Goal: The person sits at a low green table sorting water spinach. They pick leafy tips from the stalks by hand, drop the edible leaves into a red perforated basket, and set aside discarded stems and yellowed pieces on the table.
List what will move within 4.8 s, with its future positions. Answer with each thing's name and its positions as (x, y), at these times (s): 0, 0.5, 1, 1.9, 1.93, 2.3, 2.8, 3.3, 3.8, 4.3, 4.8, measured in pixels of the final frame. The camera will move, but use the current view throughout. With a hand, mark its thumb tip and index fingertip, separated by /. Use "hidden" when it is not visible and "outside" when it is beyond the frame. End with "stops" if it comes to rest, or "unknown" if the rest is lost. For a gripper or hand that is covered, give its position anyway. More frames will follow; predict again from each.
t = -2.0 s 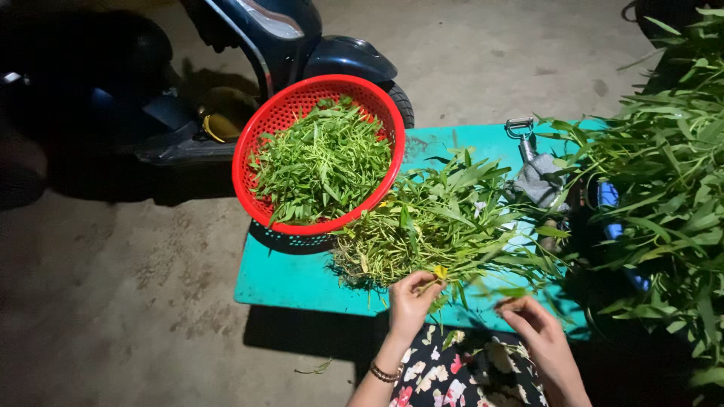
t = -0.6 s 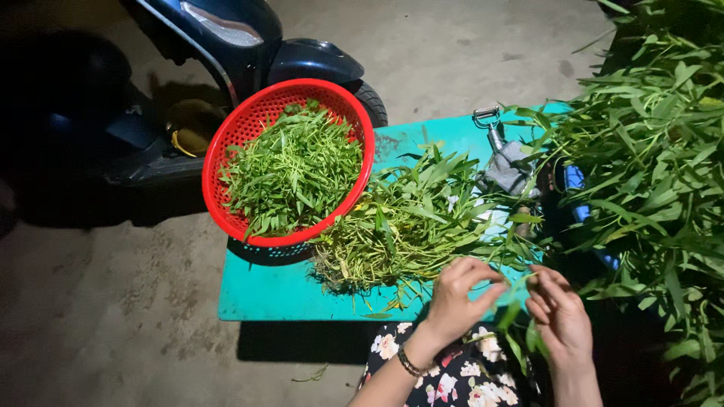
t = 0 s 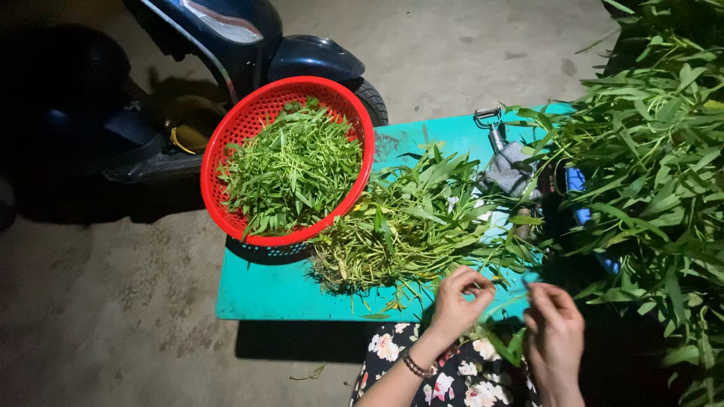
bunch of water spinach tips: (507, 337) (543, 362) (485, 319) (485, 311) (484, 315) (506, 319) (492, 327) (520, 337) (541, 340) (536, 336) (516, 266)
left hand: (492, 289)/(492, 287) (433, 277)/(427, 264) (416, 266)/(410, 257) (442, 286)/(440, 279) (443, 285)/(440, 278) (462, 284)/(464, 275) (482, 304)/(481, 302) (496, 286)/(493, 285) (446, 255)/(449, 247) (426, 232)/(422, 227) (430, 242)/(428, 237)
right hand: (537, 290)/(535, 287) (544, 291)/(530, 291) (473, 256)/(471, 240) (457, 284)/(453, 278) (466, 280)/(461, 275) (531, 270)/(518, 264) (508, 278)/(498, 274) (561, 284)/(555, 278) (589, 290)/(580, 302) (568, 278)/(559, 280) (509, 213)/(511, 196)

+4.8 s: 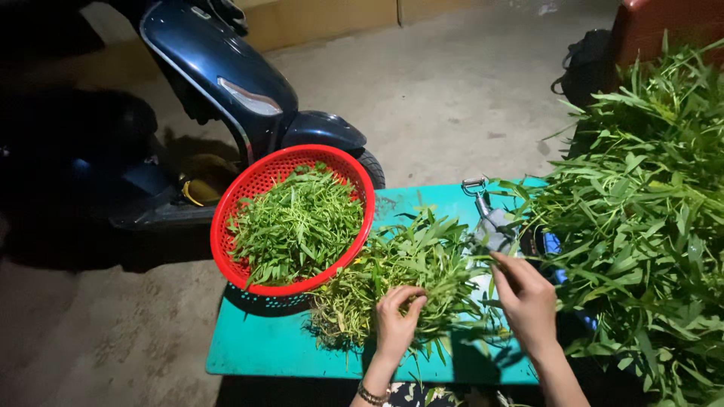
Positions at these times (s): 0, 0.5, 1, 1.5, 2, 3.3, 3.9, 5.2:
bunch of water spinach tips: (503, 322) (510, 318) (481, 339) (479, 350) (483, 356) (515, 351) (507, 381) (513, 365)
left hand: (423, 298)/(421, 293) (435, 316)/(430, 299) (464, 324)/(462, 314) (466, 337)/(474, 330) (469, 334)/(472, 334) (494, 346)/(492, 335) (491, 362)/(486, 360) (401, 258)/(399, 248)
right hand: (495, 271)/(496, 256) (535, 266)/(529, 261) (507, 308)/(500, 306) (494, 318)/(491, 319) (505, 324)/(500, 324) (544, 320)/(545, 323) (533, 342)/(530, 342) (495, 336)/(496, 328)

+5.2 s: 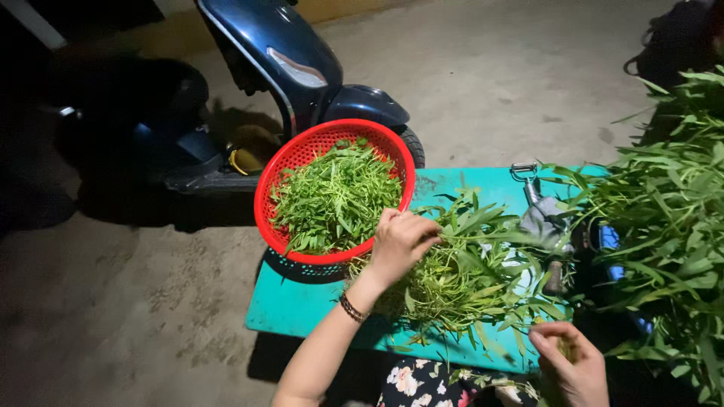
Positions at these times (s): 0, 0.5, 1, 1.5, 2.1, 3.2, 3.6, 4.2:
bunch of water spinach tips: (549, 362) (538, 313) (550, 329) (534, 334) (527, 373) (546, 381) (545, 355) (536, 343)
left hand: (439, 241)/(437, 230) (458, 270)/(460, 261) (439, 258)/(442, 242) (499, 307)/(503, 297) (503, 338)/(498, 338) (455, 288)/(456, 281) (456, 285)/(452, 271) (455, 307)/(452, 298)
right hand: (531, 330)/(533, 323) (475, 286)/(472, 264) (545, 263)/(536, 262) (537, 286)/(526, 284) (533, 328)/(527, 327) (570, 331)/(559, 333) (529, 321)/(530, 317) (514, 318)/(512, 302)

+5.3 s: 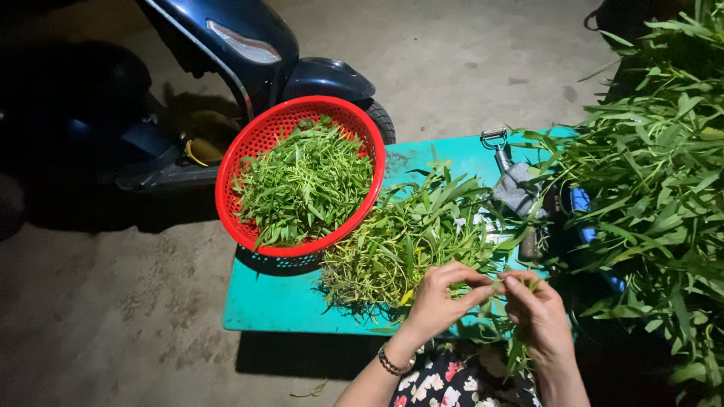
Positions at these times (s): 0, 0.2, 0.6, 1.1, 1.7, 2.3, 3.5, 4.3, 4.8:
bunch of water spinach tips: (511, 328) (511, 330) (558, 336) (520, 316) (420, 311) (365, 316) hidden hidden hidden
left hand: (489, 290)/(486, 283) (485, 293)/(480, 287) (484, 289)/(492, 256) (528, 321)/(507, 258) (420, 282)/(430, 267) (360, 289)/(367, 271) (427, 275)/(428, 269) (448, 309)/(440, 310) (456, 326)/(448, 322)
right hand: (514, 281)/(506, 277) (504, 288)/(498, 286) (576, 284)/(567, 281) (530, 283)/(519, 271) (545, 319)/(516, 293) (532, 348)/(504, 324) (488, 290)/(483, 284) (462, 315)/(459, 304) (469, 293)/(461, 286)

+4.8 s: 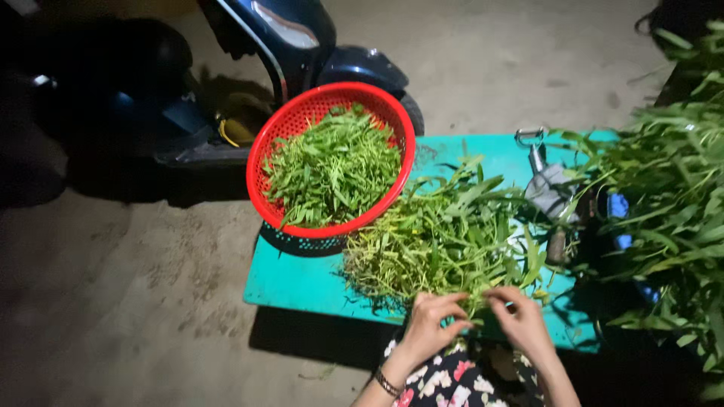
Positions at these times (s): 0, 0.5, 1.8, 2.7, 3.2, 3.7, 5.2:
pile of water spinach stalks: (439, 243) (439, 243) (439, 243) (439, 243) (440, 217) stops
left hand: (471, 325)/(464, 320) (433, 282)/(435, 273) (472, 300)/(477, 293) (456, 314)/(464, 308) (466, 256)/(469, 250) (461, 262)/(462, 259) (459, 266)/(460, 261)
right hand: (487, 294)/(480, 286) (525, 262)/(520, 250) (515, 278)/(511, 276) (564, 297)/(560, 298) (553, 308)/(547, 304) (551, 311)/(548, 308) (550, 249)/(545, 243)

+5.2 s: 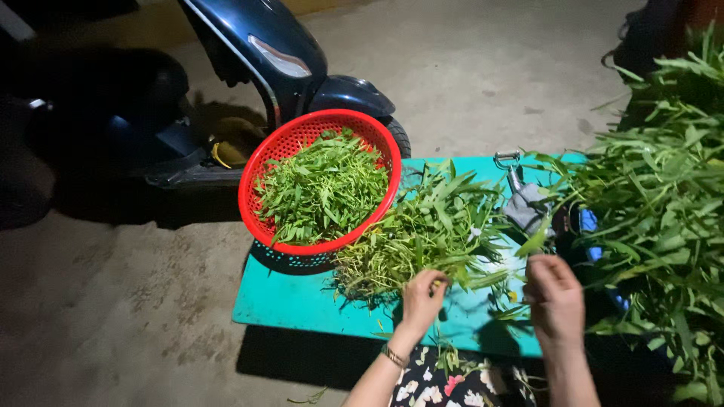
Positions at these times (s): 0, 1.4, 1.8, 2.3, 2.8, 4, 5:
thin water spinach sprigs: (534, 242) (526, 352) (515, 355) (503, 376) (483, 309) outside outside
left hand: (446, 283)/(447, 278) (448, 311)/(450, 285) (451, 275)/(449, 268) (451, 299)/(445, 284) (456, 302)/(451, 295) (496, 331)/(494, 317) (541, 343)/(555, 321)
right hand: (530, 265)/(526, 259) (566, 328)/(557, 328) (550, 332)/(539, 329) (517, 325)/(510, 321) (482, 310)/(474, 292) (625, 399)/(613, 388) outside/(622, 404)

